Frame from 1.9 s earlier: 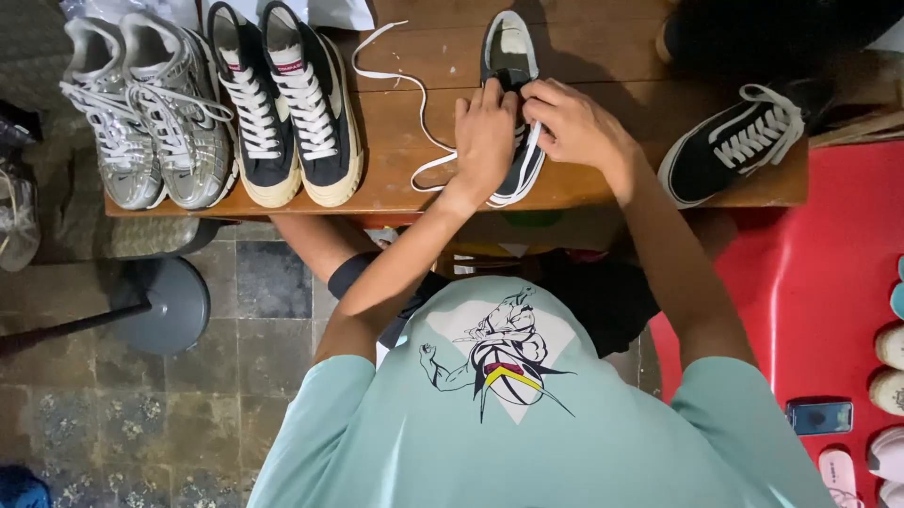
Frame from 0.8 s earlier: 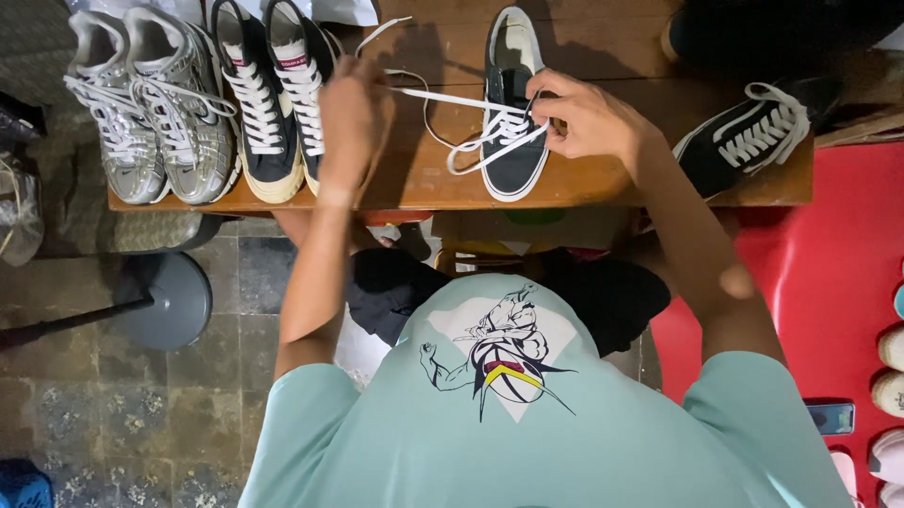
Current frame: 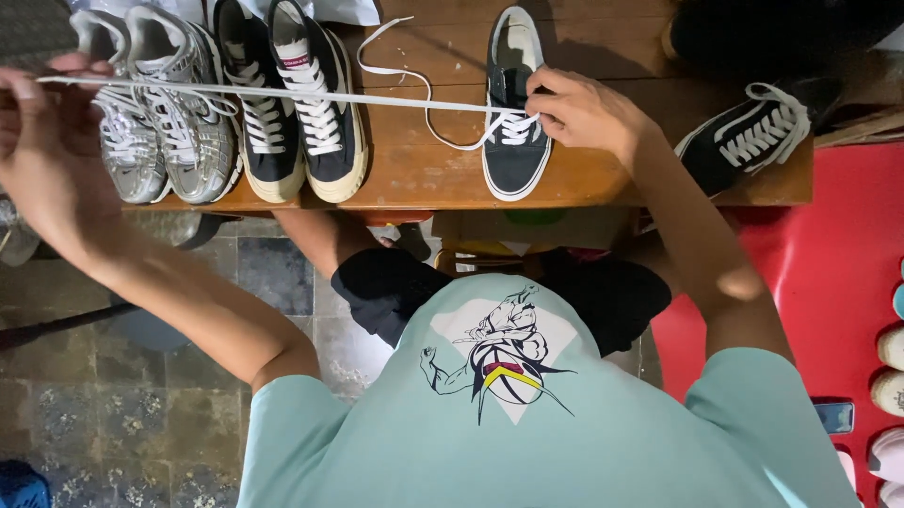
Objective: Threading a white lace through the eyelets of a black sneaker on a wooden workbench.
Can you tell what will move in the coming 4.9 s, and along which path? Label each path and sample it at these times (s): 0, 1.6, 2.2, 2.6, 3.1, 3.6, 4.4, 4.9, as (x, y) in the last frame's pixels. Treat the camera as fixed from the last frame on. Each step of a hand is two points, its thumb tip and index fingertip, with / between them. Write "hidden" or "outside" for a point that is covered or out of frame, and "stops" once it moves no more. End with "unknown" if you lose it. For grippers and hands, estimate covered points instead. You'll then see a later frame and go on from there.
white shoelace: (480, 109) (479, 111) (480, 112) (479, 112) (478, 113) (478, 107) (492, 113) (508, 116)
left hand: (23, 80)/(44, 72) outside outside unknown
right hand: (546, 114)/(540, 116) (531, 115)/(525, 110) (531, 114)/(526, 112) (543, 107)/(540, 121) (528, 109)/(519, 104) (514, 108)/(521, 107) (525, 117)/(520, 107) (513, 142)/(503, 136)

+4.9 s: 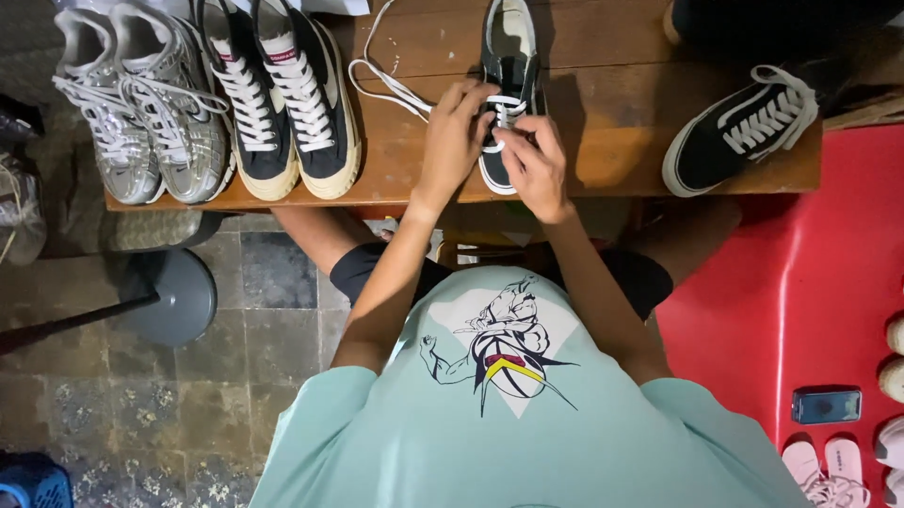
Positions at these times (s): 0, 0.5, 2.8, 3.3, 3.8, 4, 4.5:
left hand: (484, 113)/(497, 94) (477, 104)/(486, 98) (365, 69)/(386, 64) (362, 72)/(383, 64) (360, 45)/(374, 36) (363, 42)/(377, 27) (362, 35)/(376, 21)
right hand: (507, 137)/(497, 131) (514, 191)/(514, 187) unknown

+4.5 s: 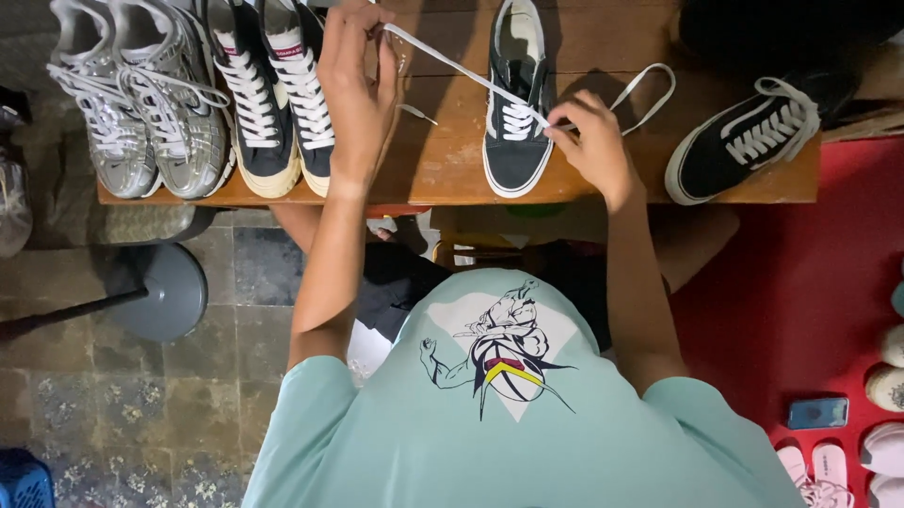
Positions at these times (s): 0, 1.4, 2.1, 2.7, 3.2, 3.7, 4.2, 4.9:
left hand: (376, 30)/(391, 16) (446, 99)/(446, 83) (432, 112)/(436, 99) (420, 106)/(422, 93) (453, 111)/(454, 102) (485, 101)/(483, 98) (492, 104)/(492, 98) (504, 103)/(499, 68)
right hand: (546, 131)/(550, 123) (634, 100)/(630, 94) (655, 123)/(650, 119) (659, 116)/(648, 120) (616, 120)/(619, 99) (517, 92)/(514, 88) (516, 88)/(508, 88) (518, 90)/(514, 96)

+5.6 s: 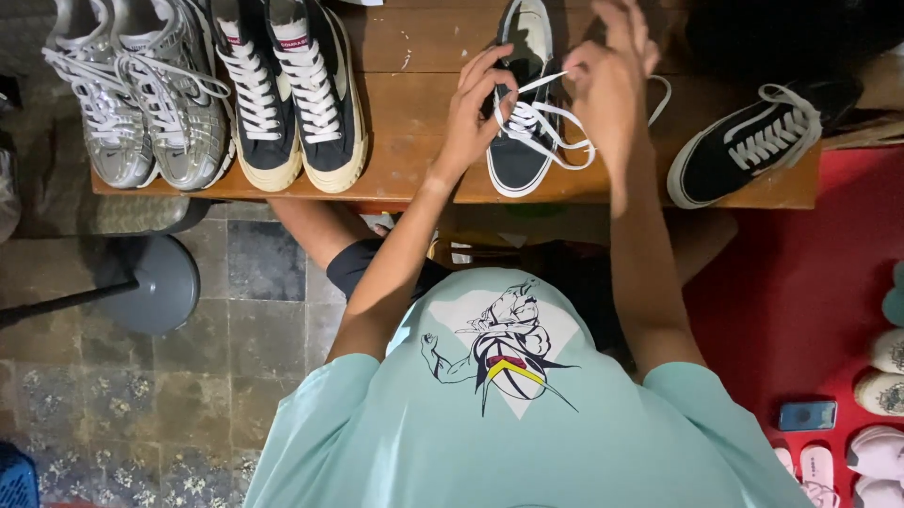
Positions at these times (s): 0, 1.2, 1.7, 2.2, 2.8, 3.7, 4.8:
white shoelace: (530, 117) (548, 105) (537, 111) (535, 111) (535, 107) (533, 106) (529, 111)
left hand: (511, 94)/(517, 93) (506, 109)/(517, 92) (527, 67)/(535, 61) (531, 66)/(532, 63) (540, 80)/(542, 75) (560, 87)/(525, 79) outside/(528, 18)
right hand: (585, 70)/(571, 78) (860, 68)/(855, 64) (571, 90)/(567, 75) (547, 101)/(549, 97) (578, 79)/(578, 86) (569, 82)/(565, 87) unknown

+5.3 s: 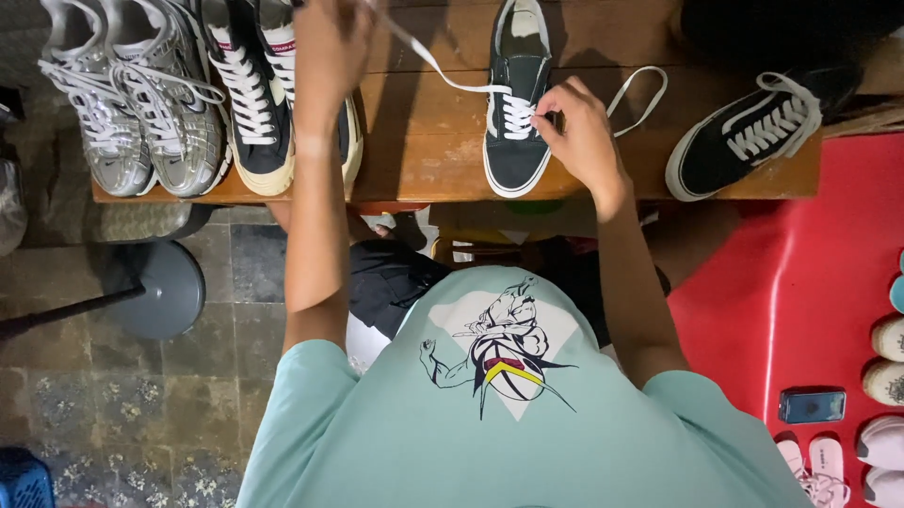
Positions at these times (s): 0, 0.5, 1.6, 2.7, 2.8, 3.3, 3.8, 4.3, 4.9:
right hand: (534, 119)/(539, 116) (542, 115)/(541, 111) (614, 100)/(609, 96) (543, 174)/(542, 166) (548, 173)/(547, 167) (596, 136)/(582, 125) (593, 100)/(591, 95) (578, 100)/(576, 82) (609, 79)/(596, 67)

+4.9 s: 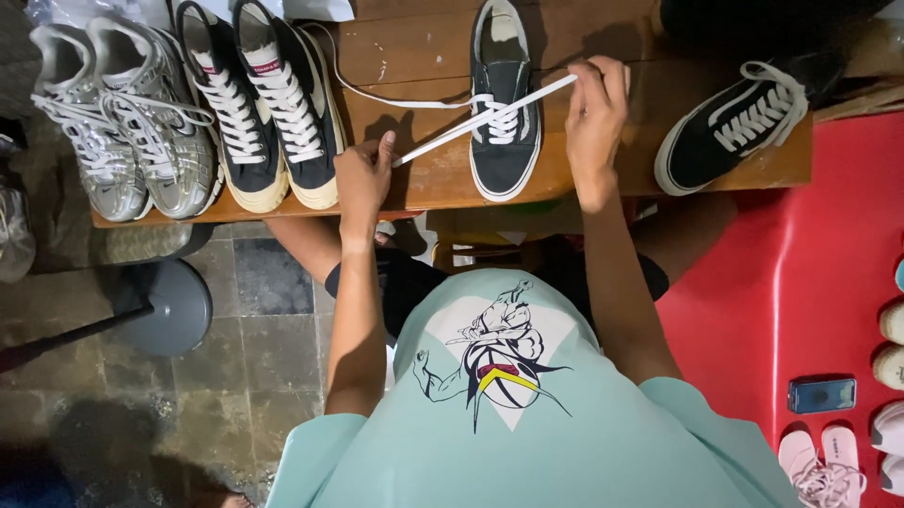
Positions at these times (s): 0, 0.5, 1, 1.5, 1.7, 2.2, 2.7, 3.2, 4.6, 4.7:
white shoelace: (494, 114) (502, 119) (516, 124) (514, 127) (514, 128) (505, 124) (490, 118) (489, 107) (461, 107) (460, 113)
left hand: (393, 133)/(392, 163) (476, 112)/(482, 100) (501, 102)/(506, 93) (504, 101)/(518, 94) (506, 98)/(511, 97) (489, 85)/(492, 94) (421, 80)/(426, 74) (211, 37)/(227, 35) outside (362, 60)/(328, 30)
right hand: (586, 77)/(571, 66) (536, 94)/(543, 89) (533, 96)/(539, 96) (528, 100)/(533, 101) (525, 99)/(530, 98) (530, 108)/(528, 105) (530, 112)/(531, 106) (532, 108)/(528, 106) (484, 107)/(484, 94) (483, 100)/(487, 96)

